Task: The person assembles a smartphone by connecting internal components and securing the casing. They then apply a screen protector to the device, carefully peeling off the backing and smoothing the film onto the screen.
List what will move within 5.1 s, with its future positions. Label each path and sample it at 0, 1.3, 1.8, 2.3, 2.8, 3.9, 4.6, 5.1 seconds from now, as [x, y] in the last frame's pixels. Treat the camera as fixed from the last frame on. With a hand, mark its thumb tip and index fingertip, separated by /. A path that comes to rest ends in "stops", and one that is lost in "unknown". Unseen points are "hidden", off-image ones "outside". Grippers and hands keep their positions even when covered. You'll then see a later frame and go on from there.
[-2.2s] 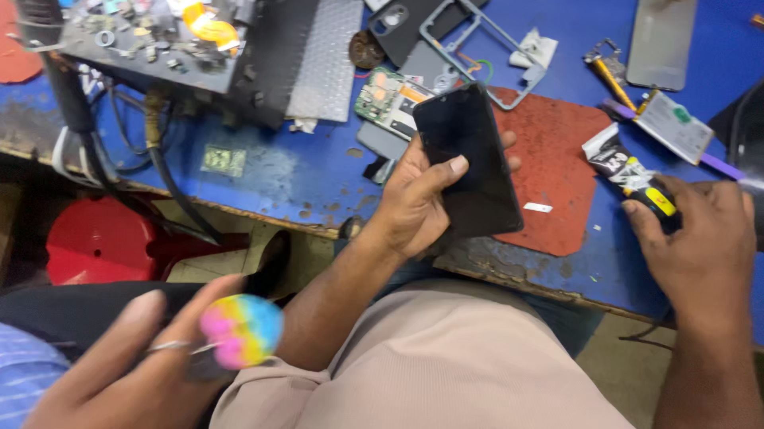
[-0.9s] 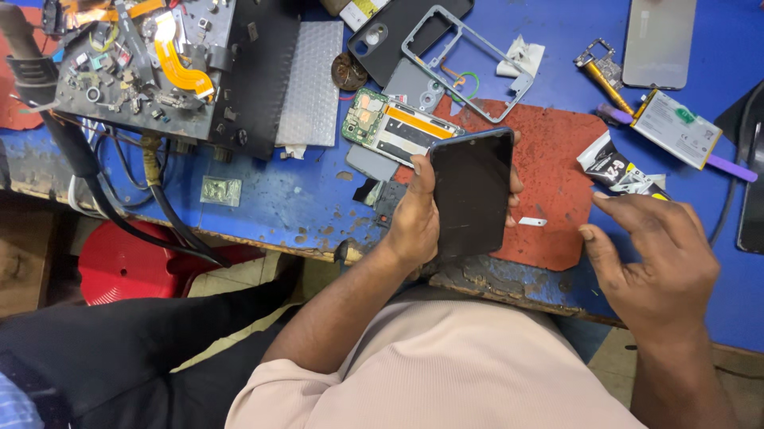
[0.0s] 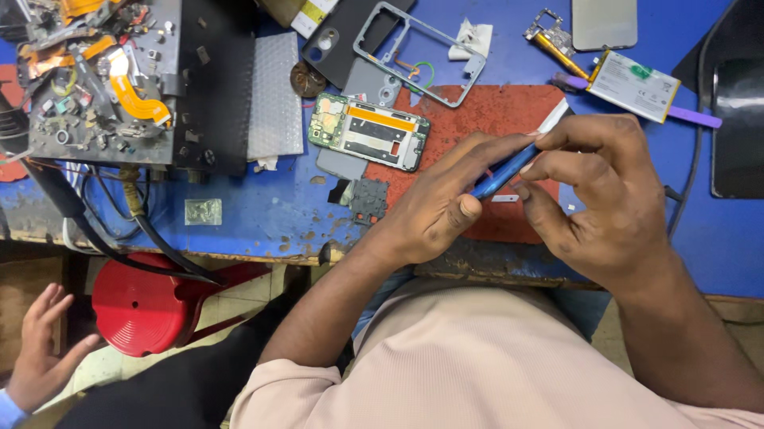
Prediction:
blue smartphone: [504, 172] [459, 151] [452, 187] [459, 182] [459, 181] [460, 184] [448, 184] [444, 172]
left hand: [466, 206]/[520, 141] [372, 128]/[446, 92] [392, 169]/[401, 148] [431, 166]/[411, 133] [432, 168]/[390, 153] [422, 165]/[386, 151] [411, 168]/[377, 156] [410, 160]/[374, 148]
right hand: [525, 182]/[532, 166] [499, 203]/[496, 177] [492, 226]/[495, 205] [501, 213]/[505, 194] [502, 211]/[511, 184] [513, 228]/[533, 195] outside outside

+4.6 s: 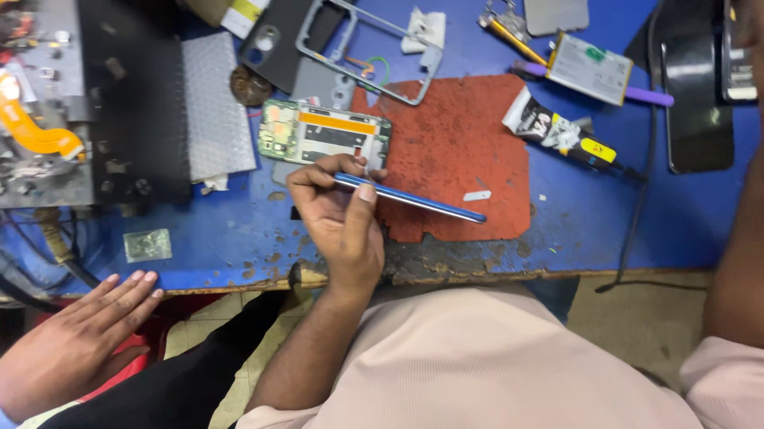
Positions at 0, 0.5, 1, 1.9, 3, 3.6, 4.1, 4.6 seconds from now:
clear plastic film: hidden hidden hidden [546, 233] [508, 234] [461, 217] [483, 215] [469, 216]
left hand: [369, 186]/[331, 177] [367, 178]/[327, 169] [370, 178]/[330, 167] [371, 175]/[332, 166] [378, 180]/[338, 174] [393, 187]/[349, 183] [394, 182]/[375, 169] [401, 187]/[381, 176]
right hand: [717, 2]/[699, 17] outside unknown

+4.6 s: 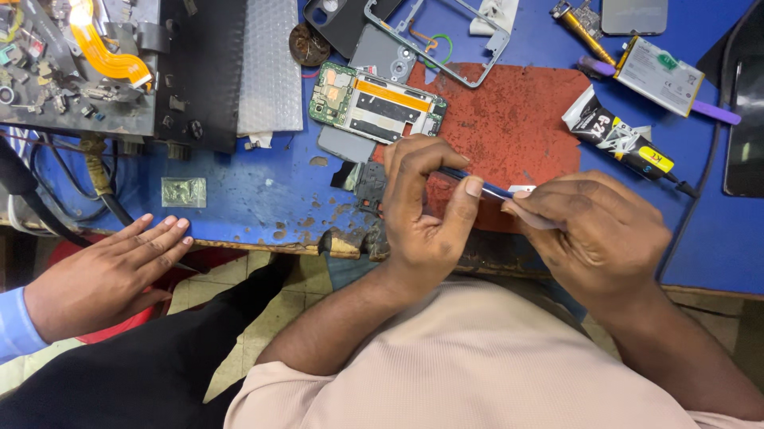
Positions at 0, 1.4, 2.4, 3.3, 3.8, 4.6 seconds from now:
clear plastic film: [536, 218] [530, 217] [517, 223] [533, 230] [545, 228] [540, 229]
left hand: [472, 179]/[455, 165] [473, 183]/[459, 164] [479, 192]/[472, 175] [489, 194]/[479, 178] [482, 186]/[475, 172] [496, 197]/[484, 175]
right hand: [508, 203]/[529, 204] [501, 207]/[516, 199] [487, 205]/[509, 204] [504, 214]/[526, 212] [508, 212]/[531, 211] [497, 207]/[519, 206]

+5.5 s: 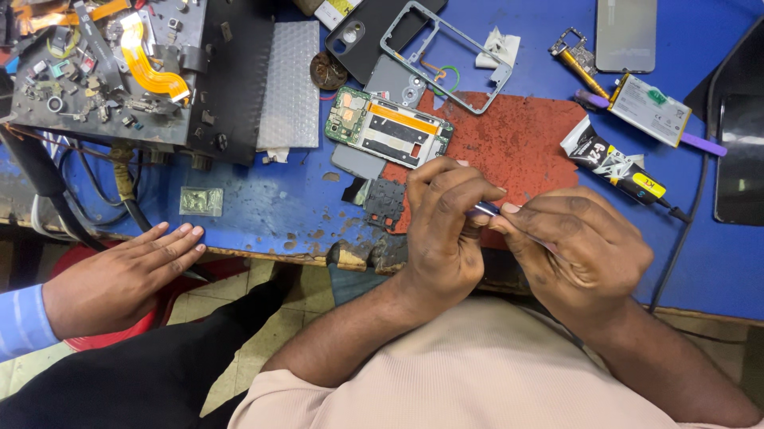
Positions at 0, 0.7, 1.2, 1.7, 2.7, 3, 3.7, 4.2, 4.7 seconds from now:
blue smartphone: [487, 210] [504, 187] [518, 195] [517, 193] [543, 203] [543, 204] [490, 289] [498, 297] [504, 297]
clear plastic film: [537, 238] [565, 185] [597, 208] [588, 208] [623, 225] [622, 197] [570, 251] [559, 267] [563, 271]
left hand: [488, 204]/[497, 189] [539, 206]/[498, 136] [550, 217]/[530, 163] [549, 210]/[521, 156] [568, 229]/[557, 177] [567, 224]/[541, 140] [450, 232]/[519, 228] [473, 250]/[523, 235] [481, 254]/[524, 232]
right hand: [497, 216]/[517, 212] [530, 182]/[547, 171] [549, 183]/[577, 183] [545, 203]/[564, 192] [574, 200]/[597, 197] [590, 192]/[611, 182] [541, 252]/[538, 243] [537, 253]/[534, 240] [544, 279]/[543, 241]

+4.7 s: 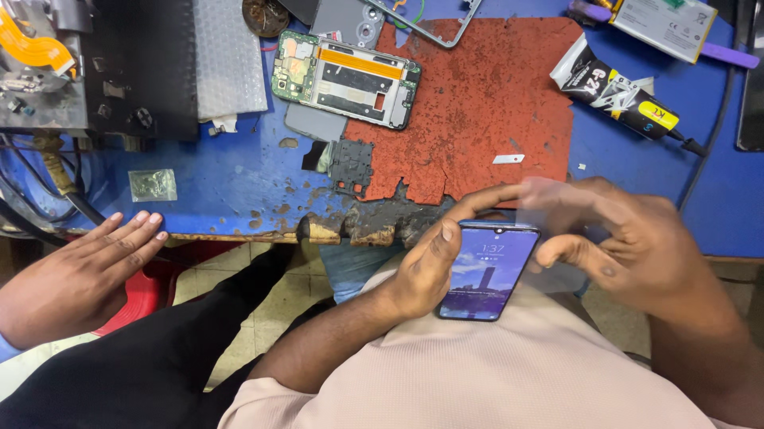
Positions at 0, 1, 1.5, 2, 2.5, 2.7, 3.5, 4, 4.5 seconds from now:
blue smartphone: [487, 271] [497, 275] [499, 280] [494, 275] [489, 273] [491, 274] [503, 282] [492, 280] [489, 277]
clear plastic film: [561, 232] [566, 240] [556, 243] [566, 234] [549, 242] [562, 243] [556, 244] [553, 231] [540, 251]
left hand: [452, 224]/[514, 190] [469, 231]/[528, 188] [473, 236]/[527, 191] [467, 229]/[523, 185] [459, 229]/[514, 184] [463, 230]/[519, 183] [478, 250]/[520, 195] [463, 242]/[514, 191] [456, 238]/[503, 187]
right hand: [539, 243]/[537, 198] [537, 234]/[534, 215] [529, 210]/[532, 202] [545, 224]/[545, 199] [525, 281]/[512, 196] [535, 255]/[532, 202] [527, 209]/[532, 206] [540, 249]/[536, 213] [523, 294]/[503, 205]

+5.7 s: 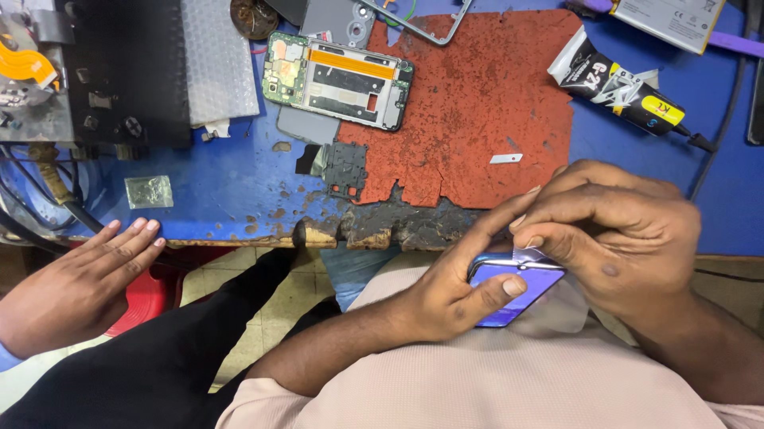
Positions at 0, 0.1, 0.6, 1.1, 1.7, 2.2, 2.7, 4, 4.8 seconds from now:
blue smartphone: [513, 290] [530, 298] [499, 281] [487, 276] [486, 276] [490, 279] [497, 280] [514, 276] [455, 233]
clear plastic film: [550, 267] [547, 260] [531, 220] [541, 235] [552, 247] [548, 247] [549, 249] [548, 270] [588, 124]
left hand: [524, 288]/[521, 203] [531, 295]/[530, 211] [490, 258]/[521, 197] [453, 245]/[510, 191] [446, 241]/[515, 191] [458, 245]/[527, 204] [471, 250]/[533, 217] [536, 322]/[555, 249] [345, 206]/[442, 178]
right hand: [525, 229]/[527, 216] [527, 221]/[532, 207] [548, 228]/[543, 189] [545, 256]/[527, 196] [536, 228]/[539, 219] [551, 212]/[558, 216] [557, 208]/[563, 213] [529, 264]/[521, 246] [551, 185]/[553, 178]

